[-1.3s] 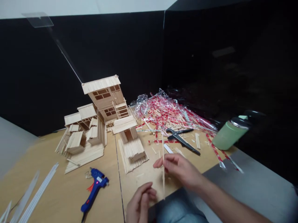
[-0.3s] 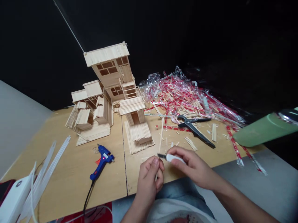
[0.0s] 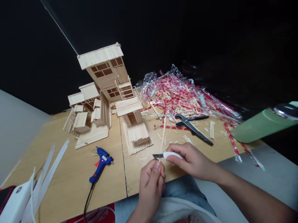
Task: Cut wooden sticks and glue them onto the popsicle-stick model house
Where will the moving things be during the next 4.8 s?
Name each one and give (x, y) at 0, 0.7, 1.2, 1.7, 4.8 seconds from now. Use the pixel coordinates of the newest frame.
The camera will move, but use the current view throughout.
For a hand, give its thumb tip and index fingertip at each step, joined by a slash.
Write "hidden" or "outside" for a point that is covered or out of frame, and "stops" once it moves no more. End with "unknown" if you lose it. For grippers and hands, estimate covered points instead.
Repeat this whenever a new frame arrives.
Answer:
thin wooden stick: (162, 147) (169, 150) (165, 152) (164, 159) hidden
small white utility knife: (169, 155) (190, 124) (183, 140) (180, 132) (187, 120)
left hand: (159, 160)/(163, 175) (164, 163)/(166, 178) (162, 164)/(163, 179) (163, 166)/(162, 182) unknown
right hand: (164, 159)/(170, 164) (188, 131)/(193, 141) (182, 137)/(189, 145) (178, 133)/(186, 142) (183, 126)/(187, 134)

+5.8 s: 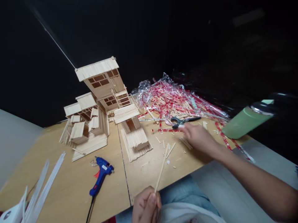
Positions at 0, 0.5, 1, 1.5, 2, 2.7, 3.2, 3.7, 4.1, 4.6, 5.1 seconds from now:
thin wooden stick: hidden (152, 167) (143, 155) (157, 153) (156, 149) (160, 148) (153, 158) (163, 160) (164, 160) (163, 154) (161, 157)
small white utility knife: (181, 126) (173, 148) (161, 154) (162, 157) (161, 149) (165, 147) (186, 112) (178, 121) (170, 151) (168, 163) (169, 146)
right hand: (180, 133)/(184, 139) (165, 147)/(179, 152) (159, 156)/(162, 168) (161, 158)/(161, 160) (160, 152)/(167, 155) (165, 151)/(172, 155) (181, 117)/(190, 125) (178, 127)/(183, 133) (172, 149)/(174, 152) (168, 167)/(172, 167) (170, 145)/(173, 147)

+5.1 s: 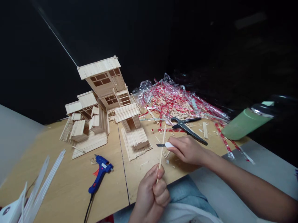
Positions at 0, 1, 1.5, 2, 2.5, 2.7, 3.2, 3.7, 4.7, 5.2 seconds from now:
thin wooden stick: (161, 155) (160, 154) (164, 159) (164, 159) (165, 164) (165, 167) (167, 165) (162, 165) (156, 153) (157, 148)
small white utility knife: (169, 145) (169, 145) (169, 153) (174, 144) (187, 119) (174, 144) (186, 149) (172, 130) (162, 133) (164, 129)
left hand: (158, 168)/(159, 179) (154, 166)/(158, 179) (158, 173)/(162, 186) (158, 178)/(162, 192) (159, 183)/(158, 198) (159, 184)/(162, 200) (160, 188)/(166, 201) (154, 185)/(160, 199) (154, 159)/(160, 166) (148, 165)/(150, 167)
right hand: (170, 144)/(173, 146) (169, 148)/(173, 149) (173, 152)/(176, 153) (177, 144)/(180, 146) (183, 128)/(184, 132) (181, 138)/(181, 140) (184, 143)/(185, 146) (171, 135)/(177, 138) (153, 140)/(154, 147) (155, 134)/(158, 142)

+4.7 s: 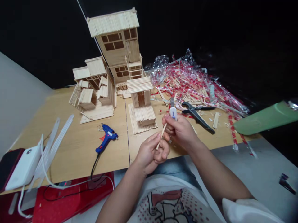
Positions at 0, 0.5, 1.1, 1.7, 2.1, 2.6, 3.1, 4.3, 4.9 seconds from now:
thin wooden stick: (164, 128) (166, 124) (165, 132) (146, 143) (145, 144) (148, 136) (159, 140) (173, 132) (167, 123)
small white utility knife: (173, 112) (177, 107) (171, 116) (182, 121) (179, 119) stops
black cutting pliers: (197, 116) (197, 116) (197, 116) (197, 116) (197, 116) (204, 108) (185, 128) (203, 124) (198, 125)
left hand: (161, 133)/(166, 140) (154, 137)/(155, 140) (160, 138)/(170, 132) (144, 121)/(145, 121) (149, 123)/(152, 124) (154, 120)/(158, 123) (175, 121)/(176, 125) (176, 110)/(173, 114) (158, 112)/(157, 115)
right hand: (164, 115)/(163, 123) (169, 108)/(169, 118) (164, 117)/(165, 127) (185, 122)/(183, 126) (196, 123)/(196, 105) (199, 119)/(199, 114) (188, 138)/(186, 139) (198, 127)/(197, 137) (184, 134)/(185, 136)

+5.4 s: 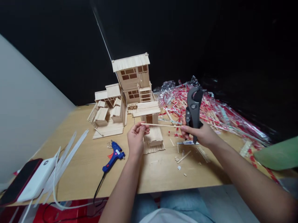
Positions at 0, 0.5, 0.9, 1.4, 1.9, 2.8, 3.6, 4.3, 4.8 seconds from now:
thin wooden stick: (162, 125) (156, 116) (157, 114) (158, 113) (160, 112) (182, 124) (185, 125) (174, 134) (176, 133)
black cutting pliers: (193, 113) (182, 102) (182, 98) (184, 96) (184, 96) (191, 135) (197, 131) (207, 129) (214, 134)
left hand: (146, 124)/(145, 123) (142, 117)/(139, 118) (142, 116)/(140, 118) (142, 117)/(139, 118) (158, 114)/(158, 113) (179, 126)/(179, 126) (185, 124)/(186, 125) (177, 128)/(176, 122) (178, 128)/(175, 127)
right hand: (180, 127)/(184, 125) (174, 115)/(177, 114) (173, 112)/(176, 111) (173, 109)/(176, 108) (173, 108)/(176, 107) (187, 145)/(184, 145) (190, 139)/(191, 144) (201, 134)/(218, 131) (181, 135)/(178, 132)

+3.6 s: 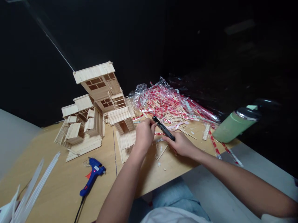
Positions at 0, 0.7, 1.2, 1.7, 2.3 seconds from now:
thin wooden stick: (156, 125) (144, 137) (144, 136) (138, 143) hidden
black cutting pliers: (165, 129) (177, 124) (173, 130) stops
left hand: (155, 124)/(156, 126) (146, 131)/(144, 126) (143, 132)/(143, 131) (137, 142)/(139, 139) (127, 163)/(130, 167)
right hand: (162, 137)/(165, 142) (174, 129)/(186, 123) (148, 138)/(147, 135) (156, 128)/(156, 135) (165, 138)/(164, 137)

